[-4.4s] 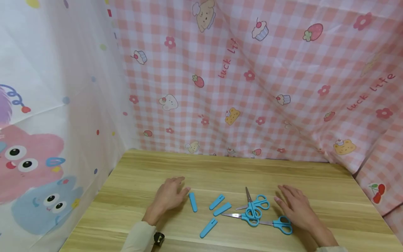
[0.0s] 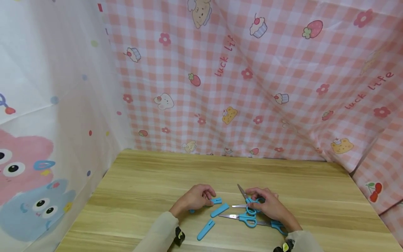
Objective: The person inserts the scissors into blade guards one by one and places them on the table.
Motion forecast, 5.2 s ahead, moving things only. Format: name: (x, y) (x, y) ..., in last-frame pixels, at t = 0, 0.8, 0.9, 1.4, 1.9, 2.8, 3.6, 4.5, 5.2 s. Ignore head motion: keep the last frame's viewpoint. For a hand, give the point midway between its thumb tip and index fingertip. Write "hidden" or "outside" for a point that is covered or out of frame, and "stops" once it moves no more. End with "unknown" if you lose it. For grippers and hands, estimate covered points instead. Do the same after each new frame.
blue-handled scissors: (247, 200) (248, 197) (248, 197) (251, 195) (253, 192) (257, 189) (257, 189) (256, 190) (255, 191)
blue plastic blade guard: (214, 201) (214, 201) (214, 202) (214, 202) (214, 201) (214, 196) (213, 194) stops
left hand: (213, 197) (212, 198) (212, 198) (213, 198) (212, 198) (212, 192) (212, 190) (211, 188) (213, 185)
right hand: (243, 195) (245, 191) (246, 191) (249, 188) (251, 185) (256, 181) (255, 183) (254, 184) (255, 186)

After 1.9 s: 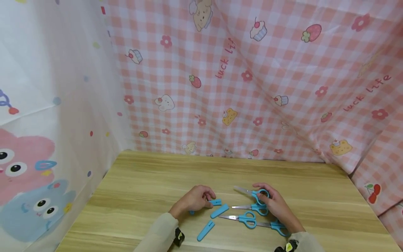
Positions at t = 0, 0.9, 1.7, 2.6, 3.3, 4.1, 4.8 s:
blue plastic blade guard: (214, 202) (214, 197) (213, 195) (212, 193) (213, 192) (217, 192) (217, 193)
left hand: (212, 199) (212, 193) (212, 191) (211, 189) (213, 186) (217, 186) (217, 187)

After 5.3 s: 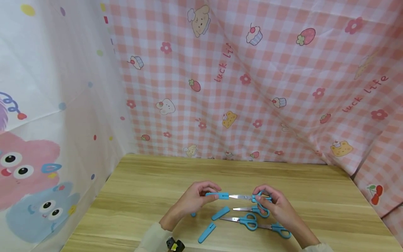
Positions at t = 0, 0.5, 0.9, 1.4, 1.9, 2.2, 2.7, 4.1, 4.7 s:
right hand: (252, 193) (250, 194) (250, 194) (250, 195) (251, 199) (250, 200) (250, 192) (245, 197) (246, 199)

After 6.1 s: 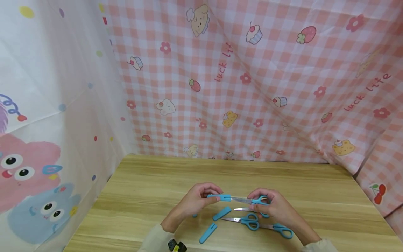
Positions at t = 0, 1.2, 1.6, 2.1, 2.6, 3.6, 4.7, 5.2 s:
blue-handled scissors: (251, 201) (247, 199) (247, 198) (246, 198) (245, 199) stops
right hand: (245, 199) (245, 194) (244, 194) (242, 194) (242, 194) (241, 196) stops

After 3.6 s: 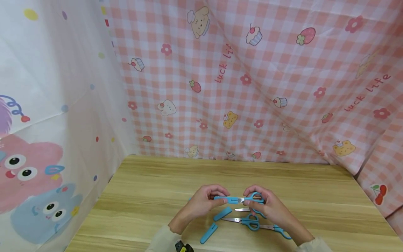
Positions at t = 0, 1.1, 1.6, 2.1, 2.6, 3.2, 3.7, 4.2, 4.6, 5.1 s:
blue-handled scissors: (244, 200) (243, 201) (243, 200) (243, 201) (242, 200) (242, 200) (243, 198) (244, 194) (244, 189) (244, 183)
blue plastic blade guard: (227, 200) (228, 200) (228, 200) (228, 200) (228, 199) (229, 198) (230, 197) (231, 193) (231, 187) (232, 181)
left hand: (227, 194) (228, 195) (227, 195) (227, 196) (227, 193) (228, 192) (229, 193) (230, 189) (229, 182) (226, 176)
right hand: (241, 196) (240, 196) (238, 195) (238, 195) (239, 195) (238, 195) (239, 193) (240, 188) (242, 183) (243, 176)

